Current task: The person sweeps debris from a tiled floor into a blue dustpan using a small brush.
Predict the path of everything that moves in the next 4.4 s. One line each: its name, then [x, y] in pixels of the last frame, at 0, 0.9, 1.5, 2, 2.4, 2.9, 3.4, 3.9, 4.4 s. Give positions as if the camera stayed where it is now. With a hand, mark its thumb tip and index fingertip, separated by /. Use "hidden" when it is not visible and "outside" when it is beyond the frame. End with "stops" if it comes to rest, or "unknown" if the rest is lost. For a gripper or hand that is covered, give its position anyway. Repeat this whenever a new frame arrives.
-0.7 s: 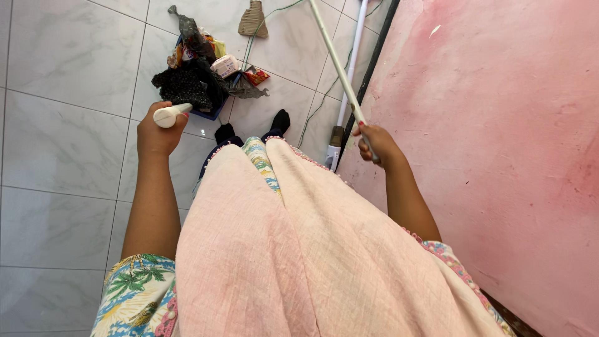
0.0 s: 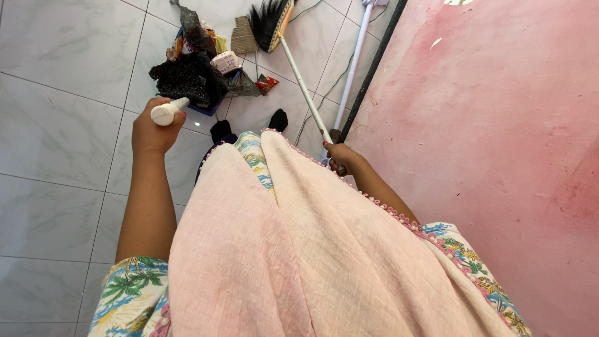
black-bristled broom with white handle: [294, 67] [242, 82] [309, 134] [280, 82] [305, 48] [265, 54] [251, 92] [234, 119] [226, 127]
blue dustpan with long white handle: [197, 99] [187, 105] [194, 104] [199, 108] [199, 108] [190, 109] [190, 109] [189, 119] [189, 133]
brown cardboard scrap: [243, 36] [223, 52] [223, 52] [223, 52] [223, 52] [223, 52] hidden hidden hidden
red snack wrapper: [267, 83] [267, 83] [267, 83] [221, 33] [207, 24] [207, 24] hidden hidden hidden
crumpled grey plastic scrap: [243, 85] [243, 85] [243, 85] [225, 74] [230, 71] [230, 71] [232, 86] [233, 99] [224, 100]
bunch of black plastic and wrappers: [190, 71] [190, 71] [190, 71] [190, 71] [190, 71] [190, 71] [190, 71] [173, 106] [174, 126]
left hand: [184, 114]/[167, 101] [181, 113]/[168, 100] [185, 107]/[173, 95] [181, 117]/[168, 102] [193, 130]/[163, 105] [155, 109]/[171, 118] [178, 122]/[177, 128] [181, 142]/[172, 147] [178, 162]/[179, 165]
right hand: [325, 145]/[330, 157] [325, 184]/[328, 187] [336, 207]/[333, 208] [337, 186]/[333, 190] [331, 134]/[337, 135] [293, 114]/[295, 112] [307, 152]/[308, 140] [305, 189]/[302, 172] [301, 184]/[297, 169]

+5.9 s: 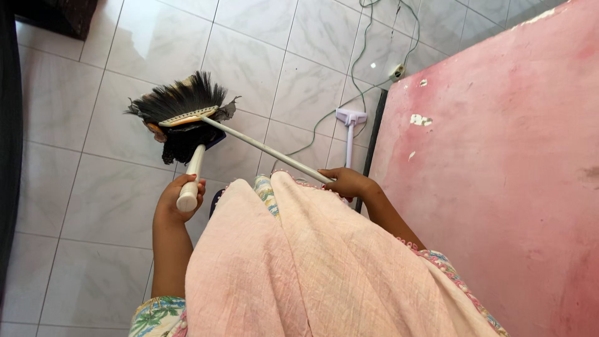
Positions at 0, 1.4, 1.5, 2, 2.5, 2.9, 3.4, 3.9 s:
black-bristled broom with white handle: [245, 139] outside outside outside outside outside outside outside
blue dustpan with long white handle: [203, 143] outside outside outside outside outside outside outside
crumpled grey plastic scrap: [227, 109] outside outside outside outside outside outside outside
bunch of black plastic and wrappers: [185, 139] outside outside outside outside outside outside outside
left hand: [194, 175]/[197, 176] outside outside outside outside outside outside outside
right hand: [327, 188]/[318, 171] outside outside outside outside outside outside outside

